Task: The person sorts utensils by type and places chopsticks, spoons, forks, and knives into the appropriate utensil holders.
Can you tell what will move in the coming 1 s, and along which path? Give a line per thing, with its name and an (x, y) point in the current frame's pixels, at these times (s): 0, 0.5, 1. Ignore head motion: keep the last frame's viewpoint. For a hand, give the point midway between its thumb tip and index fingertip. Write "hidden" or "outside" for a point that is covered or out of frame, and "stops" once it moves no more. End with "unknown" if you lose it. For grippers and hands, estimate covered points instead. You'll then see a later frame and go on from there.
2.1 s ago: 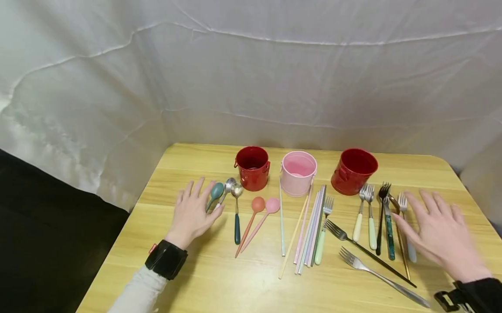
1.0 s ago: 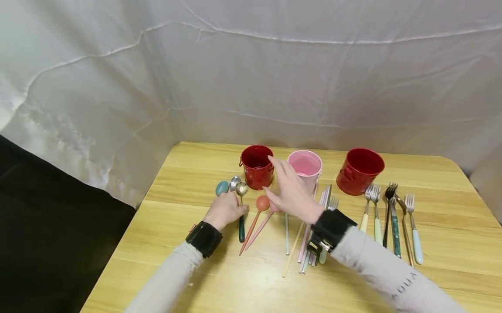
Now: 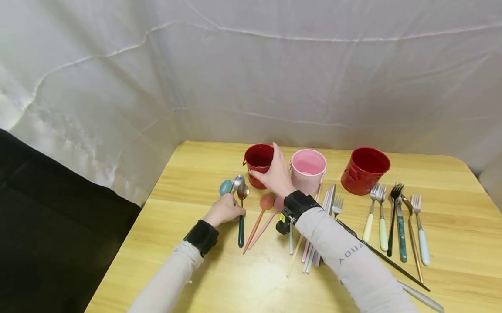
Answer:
small red metal bucket: (260, 165) (263, 171) (264, 175)
gold spoon with dark green handle: (242, 215) (231, 201) (230, 144)
left hand: (244, 215) (235, 199) (235, 146)
right hand: (263, 157) (264, 166) (266, 170)

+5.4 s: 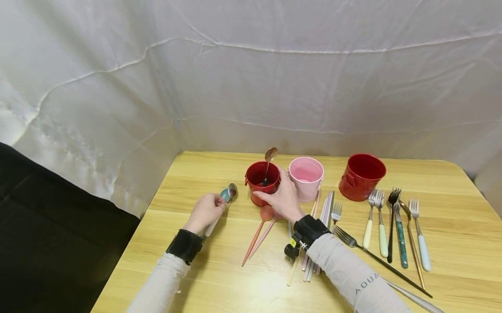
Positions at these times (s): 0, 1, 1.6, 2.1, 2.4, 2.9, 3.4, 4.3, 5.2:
silver spoon with pale handle: (221, 210) (224, 178) (243, 149) (260, 162) (263, 169) stops
teal spoon: (224, 197) (224, 197) (224, 197) (224, 197) (224, 197) (224, 197) (224, 197) (220, 211) (222, 211)
left hand: (227, 206) (227, 174) (246, 147) (262, 157) (257, 161) (234, 177) (221, 200) (222, 214) (223, 215)

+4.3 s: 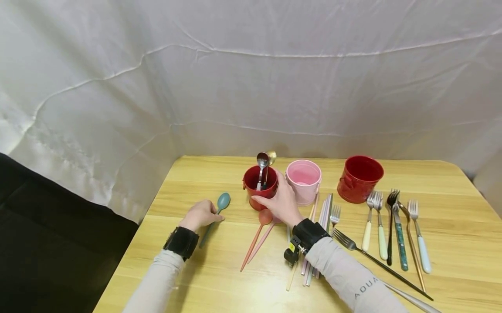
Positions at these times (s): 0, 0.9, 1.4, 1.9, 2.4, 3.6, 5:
teal spoon: (214, 217) (217, 216) (214, 216) (220, 200) (232, 172) (257, 169) (257, 169)
left hand: (221, 218) (221, 219) (220, 214) (227, 198) (239, 169) (251, 165) (252, 223)

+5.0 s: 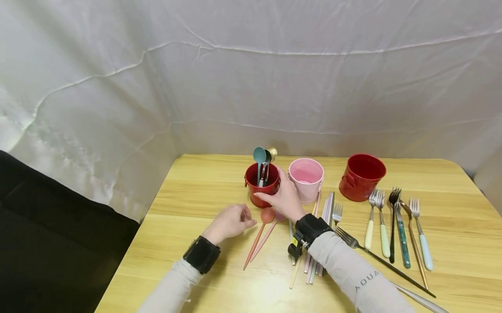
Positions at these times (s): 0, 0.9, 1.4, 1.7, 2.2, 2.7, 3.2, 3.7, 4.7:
orange spoon: (258, 237) (260, 235) (248, 236) (236, 234) (238, 231) (235, 233) (224, 235) (221, 217) (225, 160)
left hand: (254, 222) (261, 232) (251, 234) (240, 234) (243, 235) (241, 235) (234, 233) (229, 214) (228, 155)

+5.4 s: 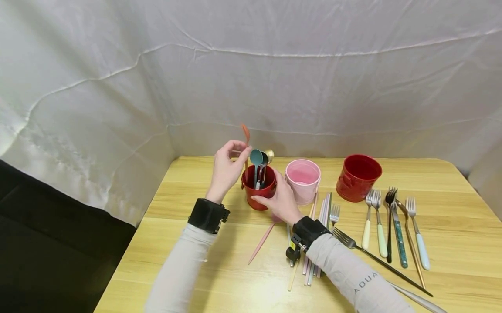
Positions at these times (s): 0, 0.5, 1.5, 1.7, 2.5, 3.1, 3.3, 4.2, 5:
orange spoon: (247, 156) (252, 170) (246, 170) stops
pink spoon: (265, 237) (265, 237) (265, 237) (265, 237) (265, 237) (265, 237) (262, 235) (252, 238) (235, 232)
left hand: (251, 149) (249, 164) (236, 202) (239, 212) (266, 235) (267, 240) (262, 239) (254, 241) (240, 235)

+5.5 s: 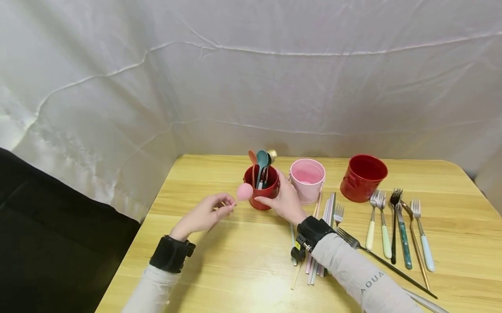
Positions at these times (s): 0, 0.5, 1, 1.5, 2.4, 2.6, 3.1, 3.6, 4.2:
small red metal bucket: (262, 187) (259, 188) (259, 188) (261, 188) (253, 188) (247, 188) (238, 190) stops
pink spoon: (231, 207) (228, 171) (245, 158) (263, 182) stops
left hand: (235, 208) (232, 171) (245, 154) (252, 171) (234, 190) (231, 194) (231, 205) (253, 213) (279, 190)
right hand: (265, 182) (263, 183) (263, 183) (263, 185) (256, 182) (250, 183) (245, 187) (265, 197) (310, 208)

